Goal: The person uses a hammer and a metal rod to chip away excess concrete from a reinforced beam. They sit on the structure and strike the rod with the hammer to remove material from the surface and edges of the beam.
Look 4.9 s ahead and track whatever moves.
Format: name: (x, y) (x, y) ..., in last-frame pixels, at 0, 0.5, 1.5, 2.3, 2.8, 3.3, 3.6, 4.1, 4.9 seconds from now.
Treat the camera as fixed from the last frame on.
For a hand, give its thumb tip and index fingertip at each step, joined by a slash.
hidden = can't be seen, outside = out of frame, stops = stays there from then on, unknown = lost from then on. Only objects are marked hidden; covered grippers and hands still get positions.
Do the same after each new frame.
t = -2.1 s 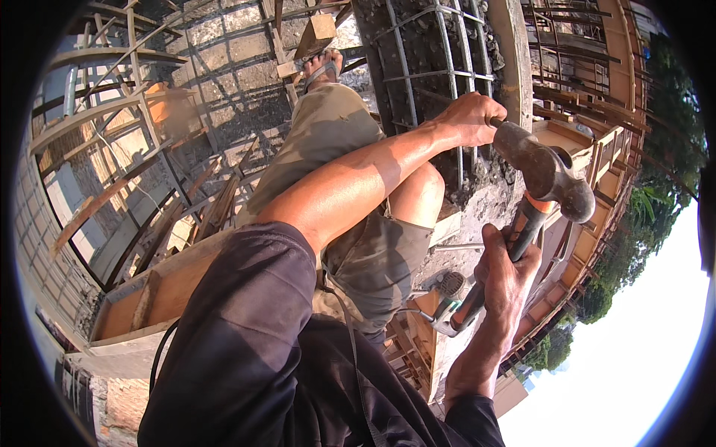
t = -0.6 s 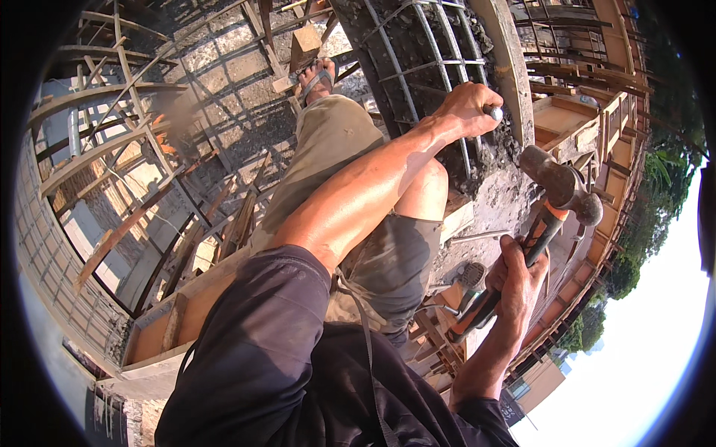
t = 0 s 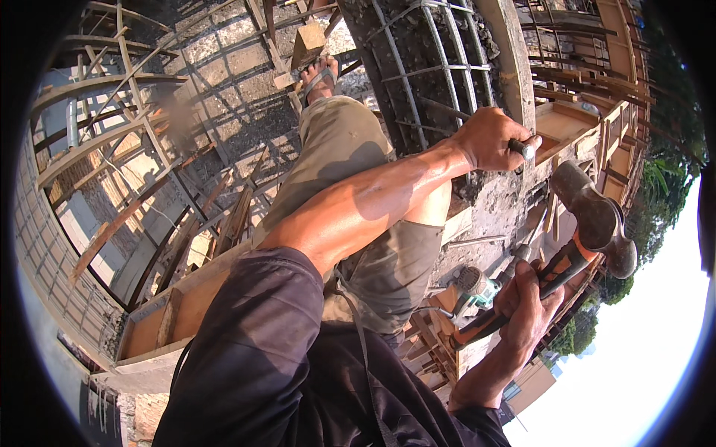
ball-peen hammer with black and orange handle: (566, 264) (601, 280) (605, 272) (523, 215) (542, 242) (562, 215) (621, 249) (515, 214) (522, 226)
pointed steel chisel rod: (494, 139) (491, 125) (487, 115) (485, 126) (499, 143) (493, 125) (489, 121) (488, 122) (495, 132)
left hand: (530, 151)/(518, 151) (522, 125)/(506, 135) (520, 109)/(501, 121) (505, 137)/(500, 134) (527, 146)/(514, 150) (515, 125)/(505, 128) (509, 122)/(504, 121) (508, 126)/(498, 126) (510, 141)/(503, 141)
right hand: (525, 261)/(526, 278) (551, 268)/(553, 286) (544, 243)/(541, 261) (495, 226)/(495, 245) (511, 248)/(510, 267) (529, 200)/(522, 221) (588, 223)/(577, 246) (495, 223)/(494, 241) (493, 234)/(498, 251)

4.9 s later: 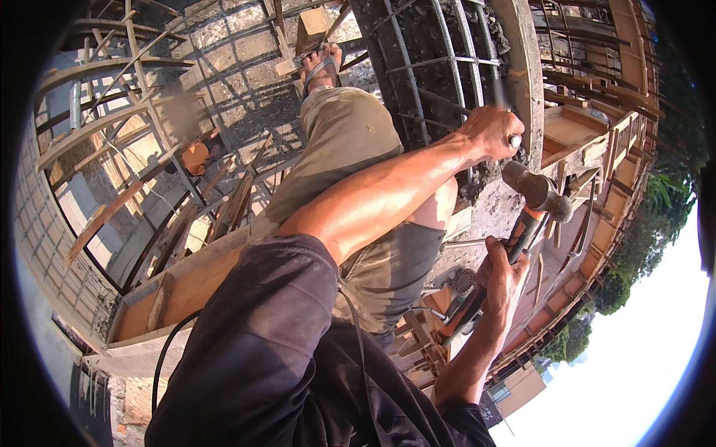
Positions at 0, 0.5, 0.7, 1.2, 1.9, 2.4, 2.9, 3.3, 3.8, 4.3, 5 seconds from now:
ball-peen hammer with black and orange handle: (524, 232) (541, 246) (572, 263) (597, 228) (509, 246) (473, 273) (429, 268) stops
pointed steel chisel rod: (501, 132) (500, 120) (496, 111) (493, 103) (498, 134) (441, 77) (397, 103) (391, 84) (403, 140) (339, 135) (336, 120)
left hand: (517, 142)/(510, 142) (524, 123)/(517, 123) (526, 110)/(507, 110) (515, 104)/(500, 100) (527, 135)/(505, 140) outside/(408, 40) outside/(363, 43) (369, 31)/(370, 62) (386, 147)/(395, 119) (335, 141)/(323, 136) (333, 133)/(325, 127)
right hand: (492, 238)/(496, 257) (507, 249)/(505, 268) (542, 248)/(536, 270) (562, 210)/(553, 240) (486, 252)/(485, 269) (457, 275)/(453, 289) (421, 272)/(416, 280) (417, 267)/(409, 277) stops

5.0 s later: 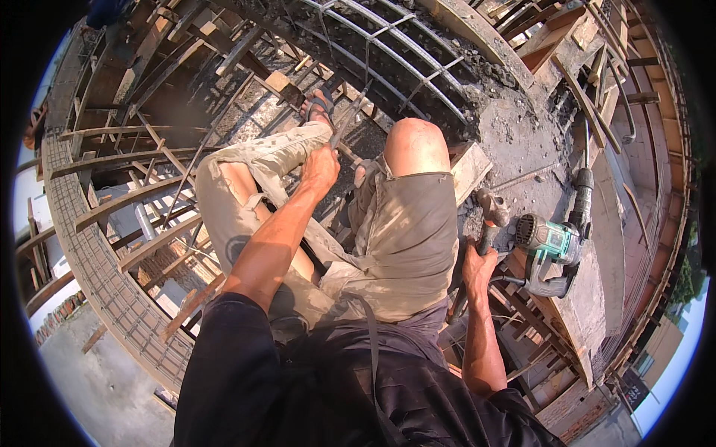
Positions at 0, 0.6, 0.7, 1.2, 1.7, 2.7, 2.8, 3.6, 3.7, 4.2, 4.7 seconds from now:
pointed steel chisel rod: (335, 141) (334, 138) (341, 150) (329, 134) (334, 126) (340, 135) (346, 139) (355, 155) (355, 156) (341, 131) (367, 149)
left hand: (336, 152)/(331, 151) (342, 155)/(337, 153) (347, 162)/(341, 159) (338, 147)/(340, 155) (339, 138)/(341, 147) (346, 142)/(343, 143) (348, 146)/(345, 146) (352, 163)/(346, 158) (351, 163)/(346, 160) (345, 145)/(342, 143) (368, 159)/(367, 161)

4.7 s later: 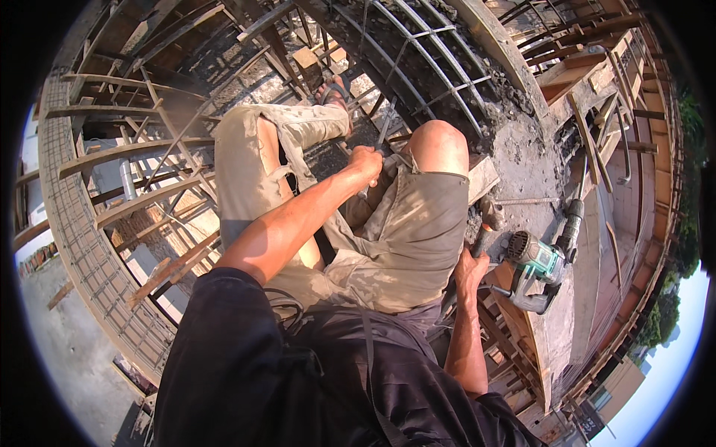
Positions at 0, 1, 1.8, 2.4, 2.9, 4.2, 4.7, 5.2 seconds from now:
ball-peen hammer with black and orange handle: (483, 241) (506, 246) (378, 190) (407, 169) (432, 188) (422, 221) (423, 213) (422, 212)
pointed steel chisel rod: (379, 143) (374, 128) (374, 108) (380, 108) (372, 142) (373, 151) (368, 141) (369, 143)
left hand: (379, 153)/(376, 155) (379, 122)/(381, 127) (375, 101)/(379, 108) (381, 103)/(387, 111) (372, 142)/(372, 146) (369, 168)/(367, 161) (369, 149)/(365, 139) (371, 148)/(366, 136)
right hand: (465, 240)/(463, 255) (488, 246)/(487, 265) (412, 196)/(413, 178) (430, 186)/(434, 175) (447, 205)/(454, 199) (424, 235)/(434, 232) (424, 226)/(433, 228) (423, 223)/(434, 228)

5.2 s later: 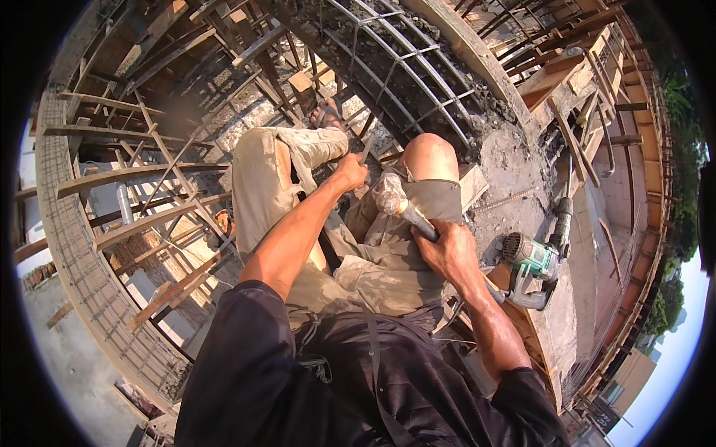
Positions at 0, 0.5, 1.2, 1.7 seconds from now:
ball-peen hammer with black and orange handle: (417, 219) (419, 219) (468, 217) (485, 160)
pointed steel chisel rod: (362, 160) (369, 164) (405, 127) (419, 114)
left hand: (365, 165)/(359, 153) (367, 163)/(367, 164) (405, 121)/(408, 122) (418, 107)/(423, 107)
right hand: (420, 229)/(430, 233) (419, 229)/(429, 232) (452, 224)/(461, 236) (464, 158)/(476, 186)

